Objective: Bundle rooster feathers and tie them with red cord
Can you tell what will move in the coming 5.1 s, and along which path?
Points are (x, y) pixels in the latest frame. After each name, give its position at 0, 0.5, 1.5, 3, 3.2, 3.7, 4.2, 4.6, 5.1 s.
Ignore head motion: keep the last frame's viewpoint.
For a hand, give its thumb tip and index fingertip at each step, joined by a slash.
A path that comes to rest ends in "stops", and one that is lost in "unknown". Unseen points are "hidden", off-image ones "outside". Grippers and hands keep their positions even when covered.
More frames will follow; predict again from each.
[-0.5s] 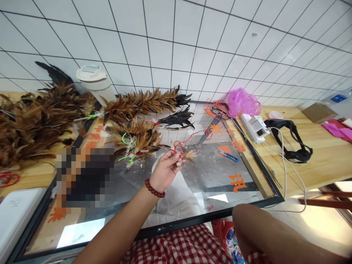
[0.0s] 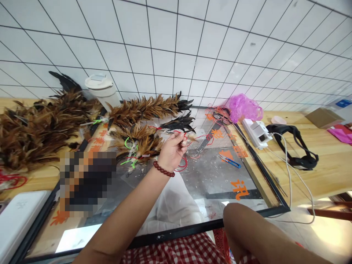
small brown feather bundle: (190, 137) (186, 130) (179, 143) (177, 131) (174, 133) (174, 133) (174, 132) (174, 134) (166, 127)
red cord: (183, 158) (180, 157) (178, 158) (177, 157) (177, 157) (176, 156) (176, 157) (177, 159) (175, 156)
left hand: (186, 134)/(182, 136) (183, 127)/(179, 129) (187, 132)/(189, 138) (180, 130)/(182, 133) (176, 131)/(179, 131) (180, 128)/(180, 130) (177, 128)/(180, 129) (178, 131)/(182, 135) (168, 123)/(170, 127)

